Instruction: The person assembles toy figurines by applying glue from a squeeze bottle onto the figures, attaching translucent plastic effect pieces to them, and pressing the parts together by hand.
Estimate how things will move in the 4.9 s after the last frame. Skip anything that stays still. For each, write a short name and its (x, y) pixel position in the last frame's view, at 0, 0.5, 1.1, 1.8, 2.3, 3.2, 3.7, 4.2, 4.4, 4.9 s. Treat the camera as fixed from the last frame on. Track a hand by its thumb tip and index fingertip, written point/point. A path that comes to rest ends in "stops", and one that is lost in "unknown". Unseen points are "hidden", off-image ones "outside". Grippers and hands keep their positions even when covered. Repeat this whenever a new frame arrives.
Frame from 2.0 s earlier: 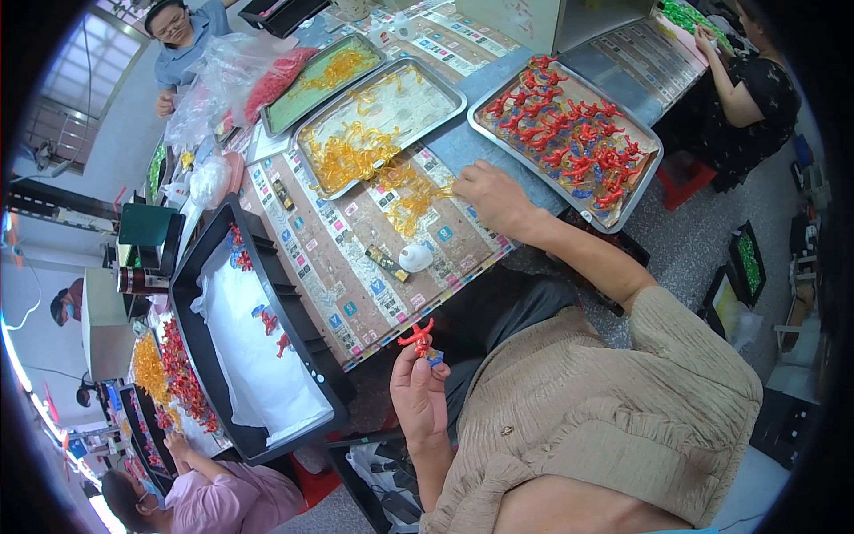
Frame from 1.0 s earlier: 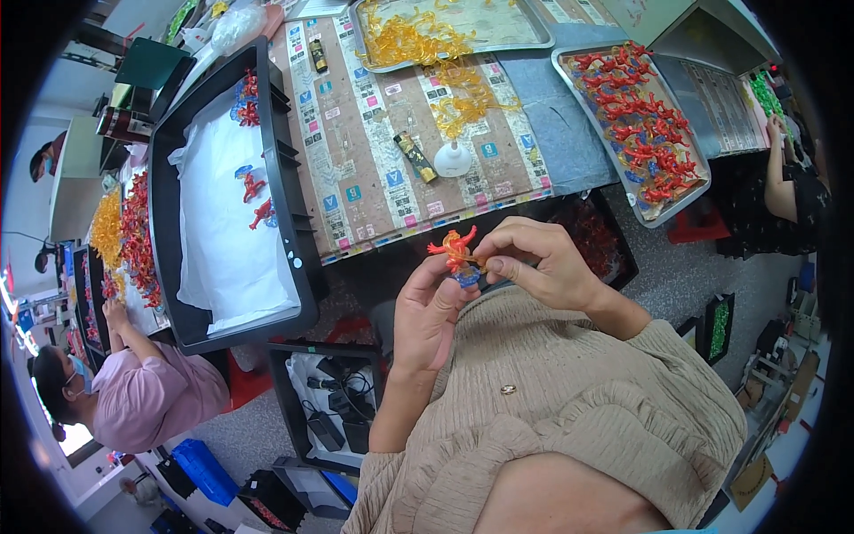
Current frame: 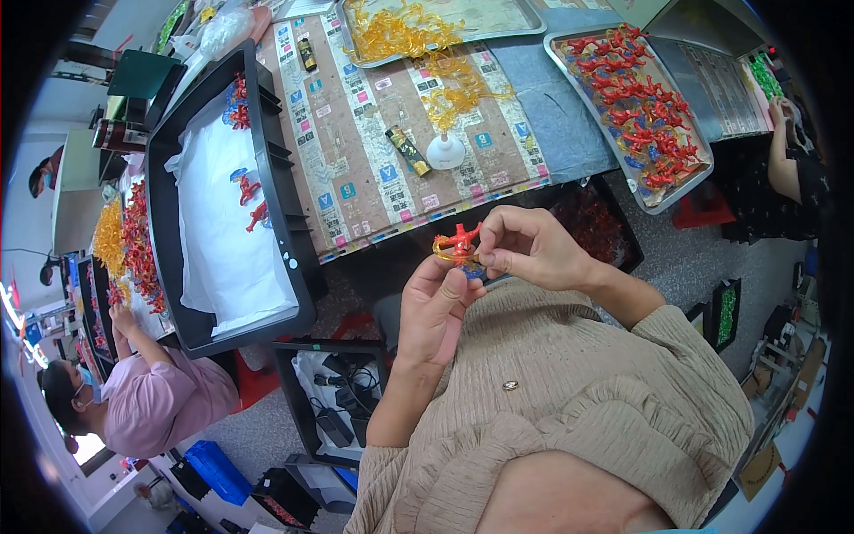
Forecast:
red figurine with blue base: (462, 246) (459, 250) (462, 253) (461, 248) (456, 246) (454, 237) (461, 208) (476, 199) stops
translucent yellow effect piece: (450, 252) (447, 265) (450, 271) (448, 264) (438, 262) (440, 249) (469, 217) (485, 204) (489, 203) (490, 216)
left hand: (455, 274)/(461, 251) (463, 283)/(459, 250) (473, 285)/(467, 256) (470, 281)/(468, 255) (460, 270)/(456, 246) (464, 256)/(447, 235) (467, 233)/(455, 203) (477, 219)/(473, 200) (483, 216)/(478, 200) (481, 220)/(476, 207)
right hand: (485, 264)/(488, 250) (487, 268)/(481, 253) (485, 270)/(482, 257) (484, 267)/(483, 255) (481, 271)/(479, 255) (483, 270)/(482, 252) (472, 231)/(478, 224) (490, 213)/(495, 210) (493, 214)/(500, 213) (493, 210)/(504, 212)

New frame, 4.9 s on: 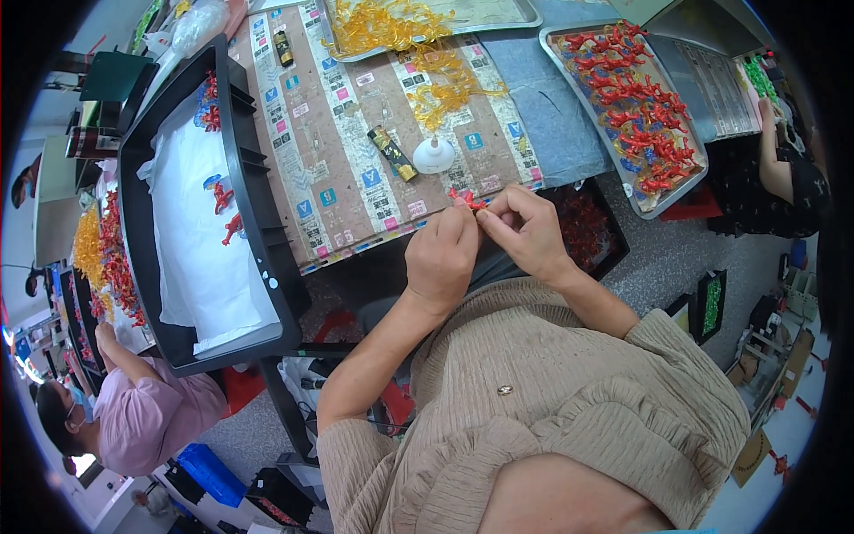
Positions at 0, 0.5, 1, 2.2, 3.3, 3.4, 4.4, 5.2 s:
red figurine with blue base: (466, 202) (479, 220) (487, 227) (499, 216) (673, 104) (669, 100) hidden hidden
translucent yellow effect piece: (482, 222) (484, 238) (489, 246) (496, 231) hidden hidden hidden hidden
red figurine with blue base: (233, 228) (233, 228) (233, 228) (233, 228) (233, 228) (233, 228) (247, 210) (321, 252)
left hand: (471, 225)/(466, 212) (482, 246)/(474, 219) (487, 248)/(481, 222) (496, 241)/(491, 209) (456, 270)/(439, 218) (436, 270)/(418, 222) (260, 217)/(257, 197) (345, 275)/(328, 230)
right hand: (484, 214)/(495, 216) (489, 239)/(457, 226) (501, 248)/(461, 230) (514, 241)/(476, 219) (669, 108)/(671, 100) (681, 106)/(682, 99) (584, 144)/(581, 132) (437, 174)/(433, 132)

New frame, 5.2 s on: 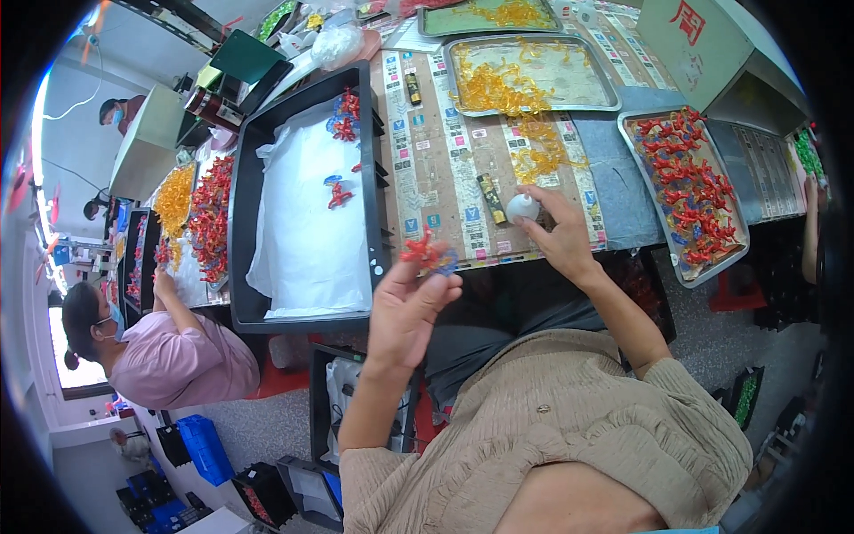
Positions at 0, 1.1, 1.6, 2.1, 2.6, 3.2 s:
red figurine with blue base: (427, 255) (492, 274) (492, 275) (491, 275) (503, 273) (502, 278)
white glue squeeze bottle: (523, 207) (584, 272) (585, 274) stops
left hand: (440, 278)/(433, 242) (510, 301)/(496, 269) (512, 304)/(498, 274) (510, 303)/(497, 273) (512, 299)/(505, 276) (515, 303)/(501, 280)
right hand: (523, 223)/(525, 188) (568, 298)/(585, 258) stops

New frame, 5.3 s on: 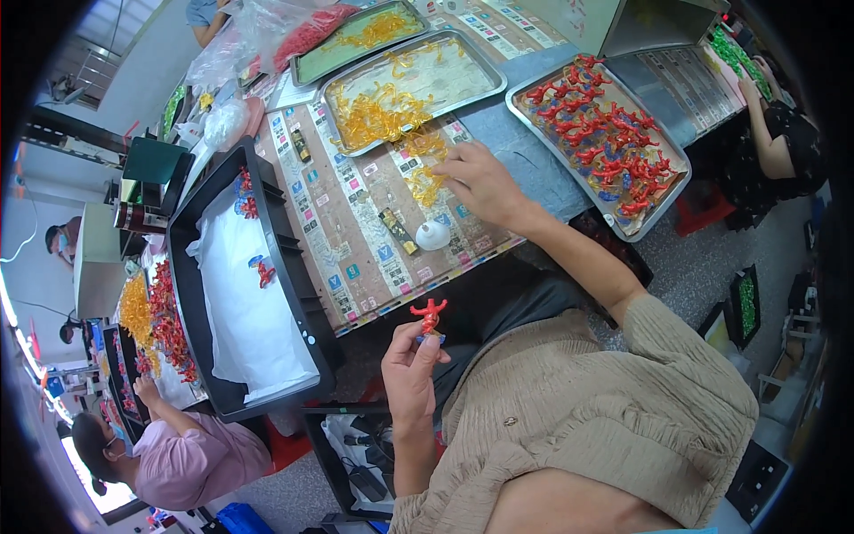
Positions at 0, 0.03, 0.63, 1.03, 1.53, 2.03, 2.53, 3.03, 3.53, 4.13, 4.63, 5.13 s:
red figurine with blue base: (430, 319) (432, 318) (431, 303) (447, 303) (453, 306) (461, 309) (460, 313) (463, 311) (469, 311) (465, 307) (455, 288) (462, 267)
translucent yellow effect piece: hidden hidden (465, 244) (453, 306) (449, 312) (452, 323) (450, 328) (451, 326) (458, 326) (449, 320) (460, 295) (469, 271)
left hand: (433, 337)/(428, 320) (434, 337)/(430, 321) (430, 330)/(431, 302) (450, 333)/(448, 304) (460, 335)/(456, 310) (471, 335)/(466, 313) (473, 341)/(465, 315) (478, 339)/(469, 315) (483, 339)/(474, 316) (479, 328)/(471, 309) (468, 305)/(444, 286) (469, 285)/(456, 268)
right hand: (455, 181)/(443, 172) (452, 181)/(440, 173) (481, 254)/(469, 245) (481, 314)/(469, 300) (482, 320)/(470, 307) (486, 322)/(475, 311) (482, 324)/(480, 314) (485, 322)/(481, 313) (488, 320)/(486, 313) (482, 322)/(482, 314) (466, 306)/(466, 293) (474, 278)/(476, 274)

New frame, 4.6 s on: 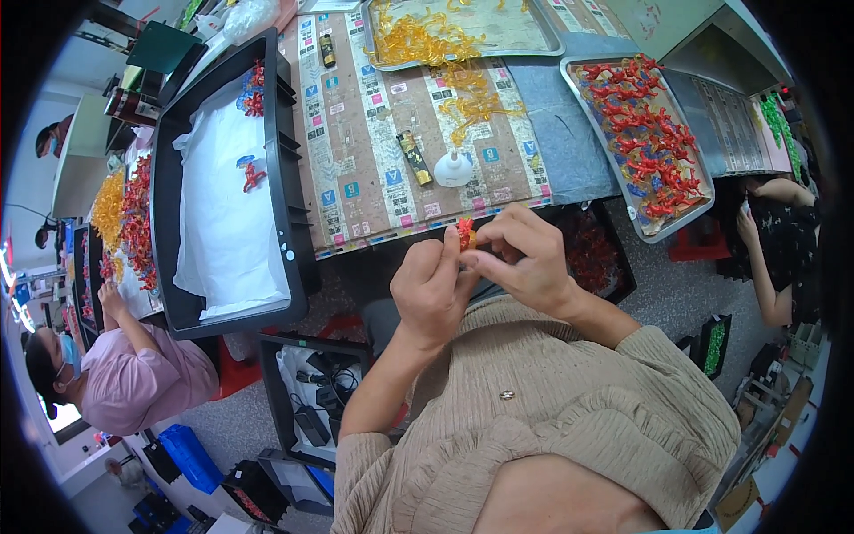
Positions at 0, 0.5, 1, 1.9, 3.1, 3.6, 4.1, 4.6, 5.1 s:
red figurine with blue base: (466, 232) (475, 213) (482, 211) (485, 215) (485, 227) (499, 237) stops
translucent yellow effect piece: (468, 242) (481, 219) hidden hidden (493, 241) (502, 252) stops
left hand: (473, 256)/(454, 227) (476, 234)/(468, 213) (476, 236)/(473, 218) (482, 240)/(479, 224) (486, 253)/(481, 218) (500, 264)/(491, 236) (496, 266)/(490, 238) (499, 264)/(496, 228) (497, 262)/(498, 228)
right hand: (473, 255)/(478, 240) (484, 228)/(488, 224) (491, 222)/(499, 226) (496, 221)/(505, 231) (498, 234)/(484, 218) (514, 248)/(481, 234) (513, 251)/(480, 239) (520, 250)/(484, 238) (520, 246)/(486, 234)

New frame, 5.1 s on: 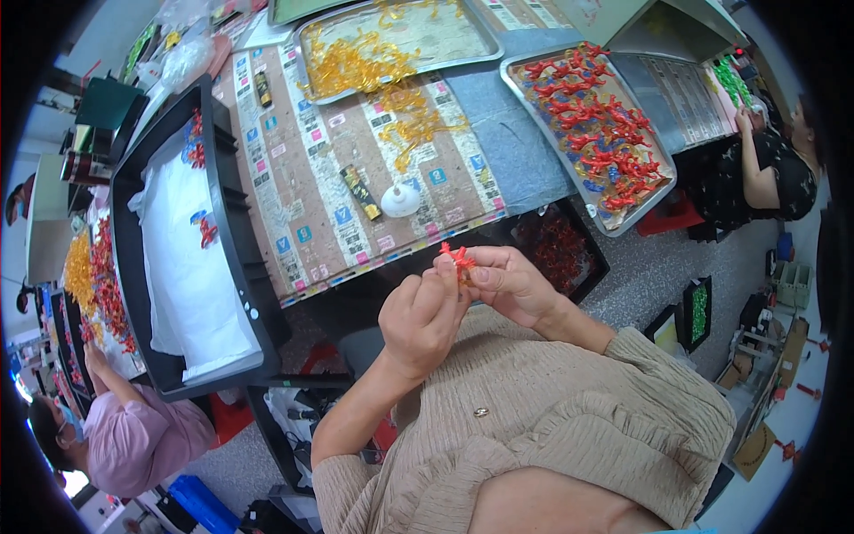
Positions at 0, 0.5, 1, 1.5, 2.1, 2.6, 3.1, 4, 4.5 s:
red figurine with blue base: (459, 260) (458, 263) (465, 252) (574, 147) (610, 118) hidden hidden hidden hidden
red figurine with blue base: (205, 228) (205, 228) (205, 228) (205, 228) (205, 228) (209, 243) (200, 294) (351, 286) (359, 288)
white glue squeeze bottle: (400, 200) (400, 200) (400, 200) (400, 200) (400, 200) (400, 200) (400, 200) (475, 262) (472, 270)
left hand: (458, 288)/(452, 257) (461, 288)/(450, 260) (470, 272)/(461, 244) (490, 286)/(466, 231) (182, 273)/(181, 252) (202, 251)/(208, 234) (203, 304)/(205, 278) (384, 313)/(353, 280) (387, 316)/(360, 287)
right hand: (477, 271)/(442, 261) (472, 275)/(440, 258) (481, 263)/(450, 245) (581, 161)/(580, 147) (622, 125)/(623, 108) (549, 185)/(544, 171) (432, 212)/(430, 169) (463, 294)/(474, 234) (458, 304)/(467, 247)

